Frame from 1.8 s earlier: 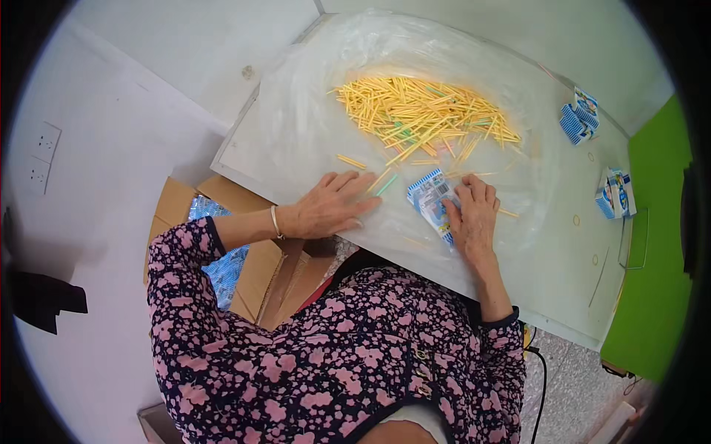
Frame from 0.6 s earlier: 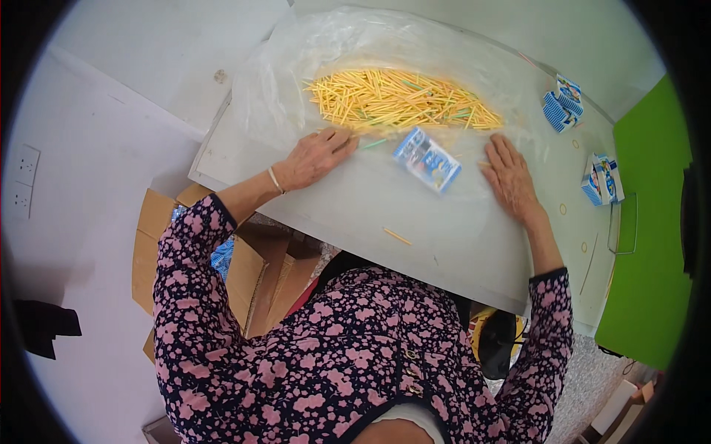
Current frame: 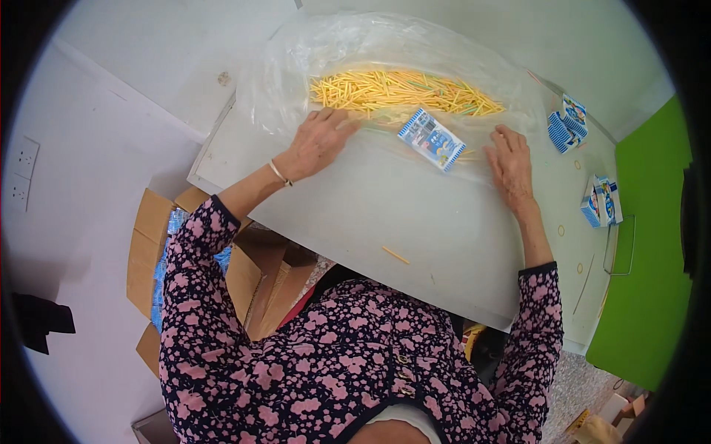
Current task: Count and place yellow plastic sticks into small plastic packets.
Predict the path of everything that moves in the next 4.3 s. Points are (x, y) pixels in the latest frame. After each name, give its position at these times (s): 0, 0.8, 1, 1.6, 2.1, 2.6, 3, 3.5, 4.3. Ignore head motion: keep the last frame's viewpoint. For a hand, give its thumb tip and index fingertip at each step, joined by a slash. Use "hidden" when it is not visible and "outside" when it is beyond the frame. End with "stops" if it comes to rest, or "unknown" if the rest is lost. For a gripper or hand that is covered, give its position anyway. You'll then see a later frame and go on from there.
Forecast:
stack of empty blue and white packets: (431, 140) (470, 147) (473, 161) (457, 162) (467, 162) (459, 164) (457, 190) stops
small blue and white packet: hidden hidden hidden hidden (459, 167) (431, 179) (426, 180) (434, 170) (432, 175)
left hand: (341, 136)/(354, 123) (416, 167)/(420, 147) (415, 160)/(421, 144) (437, 138)/(435, 126) (453, 141)/(454, 134) (420, 160)/(422, 153) (422, 158)/(422, 154) (410, 96)/(409, 94) (390, 96)/(391, 91)
right hand: (487, 152)/(495, 135) (480, 161)/(476, 165) (484, 170)/(477, 169) (479, 163)/(479, 157) (474, 159)/(471, 154) (435, 178)/(433, 183) (436, 174)/(435, 181) (446, 168)/(448, 180) (440, 178)/(441, 181)

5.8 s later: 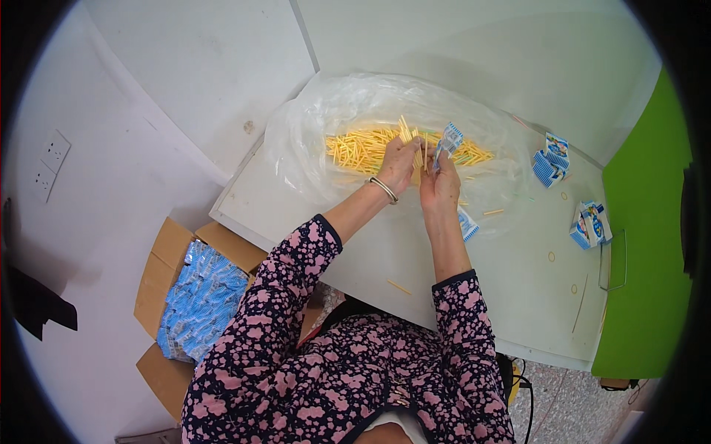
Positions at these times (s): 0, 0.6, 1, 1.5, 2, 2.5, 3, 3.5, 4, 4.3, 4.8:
small blue and white packet: (448, 144) (429, 186) (429, 194) (435, 194) (437, 190) (439, 184) (482, 178) (477, 179) (467, 185) (449, 194) (437, 206)
bunch of yellow sticks: (409, 139) (403, 120) (415, 138) (424, 145) (432, 165) (439, 187) (476, 183) (470, 184) (461, 189) (444, 199) (435, 211)
a few yellow sticks: hidden hidden hidden hidden hidden hidden hidden hidden (412, 177) (425, 130) (438, 166)
left hand: (418, 139)/(424, 140) (409, 110)/(415, 117) (425, 135)/(431, 143) (435, 144)/(442, 157) (430, 145)/(438, 141) (433, 163)/(435, 148) (427, 156)/(432, 149) (428, 187)/(418, 164) (411, 169)/(408, 148) (423, 126)/(425, 113) (439, 164)/(440, 155)
right hand: (446, 154)/(437, 149) (437, 188)/(432, 196) (436, 194)/(430, 202) (440, 196)/(432, 202) (443, 190)/(435, 188) (450, 181)/(440, 173) (477, 182)/(469, 176) (479, 183)/(470, 176) (468, 187)/(458, 186) (453, 194)/(441, 198) (442, 200)/(431, 203)

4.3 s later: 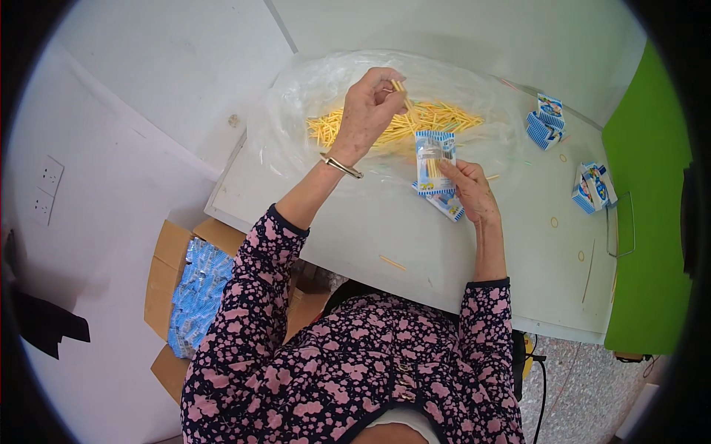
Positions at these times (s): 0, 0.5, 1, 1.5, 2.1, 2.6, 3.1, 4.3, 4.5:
small blue and white packet: (435, 162) (424, 176) (431, 175) (510, 211) (516, 212) stops
small blue and white packet: hidden hidden hidden hidden (441, 183) (438, 175) (434, 174) (433, 171) (440, 161)
bunch of yellow sticks: (433, 169) (424, 182) (430, 179) (473, 196) (518, 216) stops
a few yellow sticks: (404, 99) (422, 134) hidden hidden hidden hidden hidden hidden hidden
single yellow stick: hidden hidden hidden (488, 177) (448, 174) (412, 225) stops
left hand: (401, 95)/(403, 82) (422, 133)/(423, 123) (423, 140)/(430, 138) (426, 171)/(430, 167) (425, 170)/(427, 169) (436, 157)/(431, 164) (427, 148)/(420, 148) (360, 127)/(363, 121) (364, 116)/(361, 112)
right hand: (443, 163)/(432, 168) (432, 170)/(422, 174) (436, 162)/(423, 166) (517, 204)/(524, 201) (455, 189)/(459, 184) (455, 176)/(459, 168) (440, 169)/(442, 173) (442, 170)/(438, 178) (447, 162)/(441, 168)

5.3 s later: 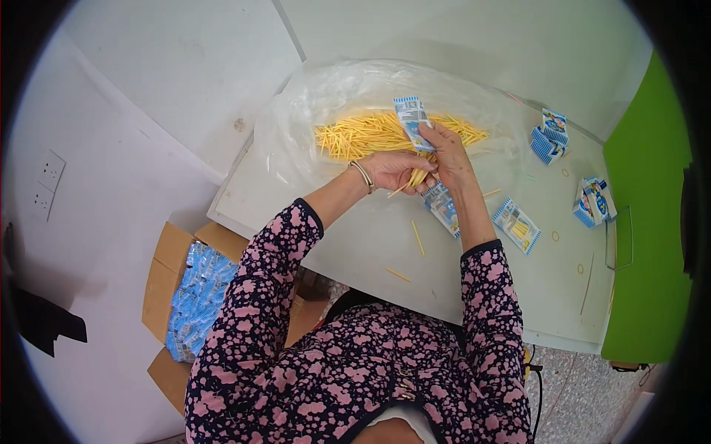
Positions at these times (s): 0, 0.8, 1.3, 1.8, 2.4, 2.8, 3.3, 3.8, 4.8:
small blue and white packet: (414, 123) (437, 172) (441, 179) (443, 169) (461, 166) (468, 161) (463, 160) (446, 178) (433, 190)
bunch of yellow sticks: (418, 175) (420, 114) (424, 123) (442, 174) (456, 175) (465, 170) (459, 167) (443, 186) (429, 195)
single yellow stick: (418, 236) (418, 236) (418, 236) (418, 236) (418, 236) (415, 257) (412, 282) (420, 224) hidden
single yellow stick: (398, 274) (398, 274) (398, 274) (398, 274) (398, 274) (398, 274) (407, 252) (418, 226) hidden
left hand: (433, 166)/(435, 174) (433, 105)/(441, 121) (434, 115)/(448, 131) (436, 133)/(442, 134) (435, 165)/(440, 148) (407, 251)/(425, 242) (390, 287)/(402, 279) (405, 233)/(425, 215) (434, 160)/(443, 159)
right hand: (423, 123)/(417, 126) (446, 173)/(441, 178) (446, 180)/(440, 183) (452, 173)/(443, 171) (457, 171)/(450, 170) (467, 168)/(459, 165) (463, 165)/(455, 162) (447, 180)/(440, 181) (435, 189)/(425, 190)

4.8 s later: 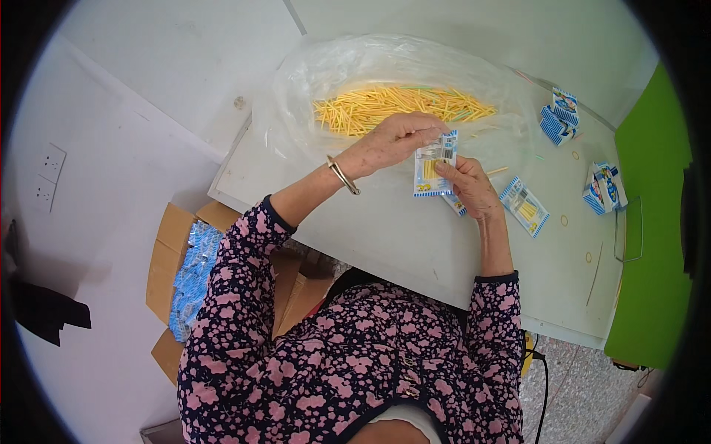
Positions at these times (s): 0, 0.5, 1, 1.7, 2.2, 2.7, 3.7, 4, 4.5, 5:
small blue and white packet: (434, 164) (470, 145) (458, 152) (447, 157) (446, 162) (491, 166) (537, 214) stops
small blue and white packet: hidden hidden hidden hidden hidden hidden (459, 174) (453, 175) (435, 186) (425, 190)
bunch of yellow sticks: (431, 170) (466, 153) (454, 158) (444, 165) (445, 170) (490, 176) (539, 218) stops
single yellow stick: hidden hidden (408, 74) (440, 100) (446, 124) hidden hidden hidden hidden hidden
left hand: (437, 133)/(446, 133) (386, 114)/(383, 113) (406, 89)/(407, 73) (436, 92)/(436, 83) (438, 109)/(444, 113) (445, 127)/(449, 129) (448, 168)/(444, 161) (443, 161)/(435, 162) (429, 165)/(429, 160) (388, 121)/(385, 109)
right hand: (438, 164)/(428, 165) (477, 146)/(463, 142) (462, 152)/(449, 153) (452, 156)/(437, 157) (452, 155)/(438, 157) (495, 158)/(486, 164) (474, 183)/(477, 175) (459, 174)/(466, 164) (436, 177)/(439, 186) (432, 187)/(444, 200)

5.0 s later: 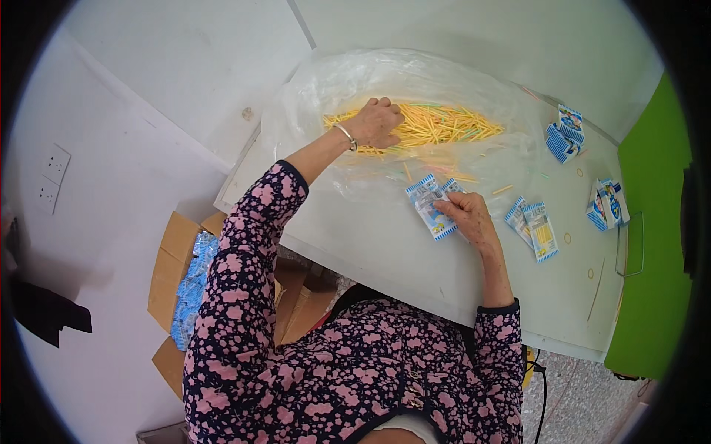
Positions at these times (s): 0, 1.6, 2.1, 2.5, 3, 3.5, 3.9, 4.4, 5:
small blue and white packet: (432, 208) (448, 186) (459, 126) (450, 117) (451, 113) (447, 111) (451, 138) (457, 181) (460, 181)
bunch of yellow sticks: hidden (391, 82) (415, 107) (417, 122) (416, 114) (418, 112) (398, 85) (446, 120) (456, 153)
left hand: (396, 137)/(393, 125) (395, 96)/(399, 100) (423, 107)/(432, 108) (426, 111)/(434, 111) (420, 105)/(424, 109) (432, 108)/(437, 112) (397, 70)/(411, 77) (456, 107)/(472, 129) (460, 155)/(465, 132)
right hand: (439, 204)/(450, 218) (454, 185)/(449, 190) (458, 128)/(449, 126) (449, 121)/(442, 115) (449, 114)/(442, 108) (448, 111)/(445, 106) (456, 137)/(449, 137) (464, 177)/(455, 182) (469, 179)/(456, 178)

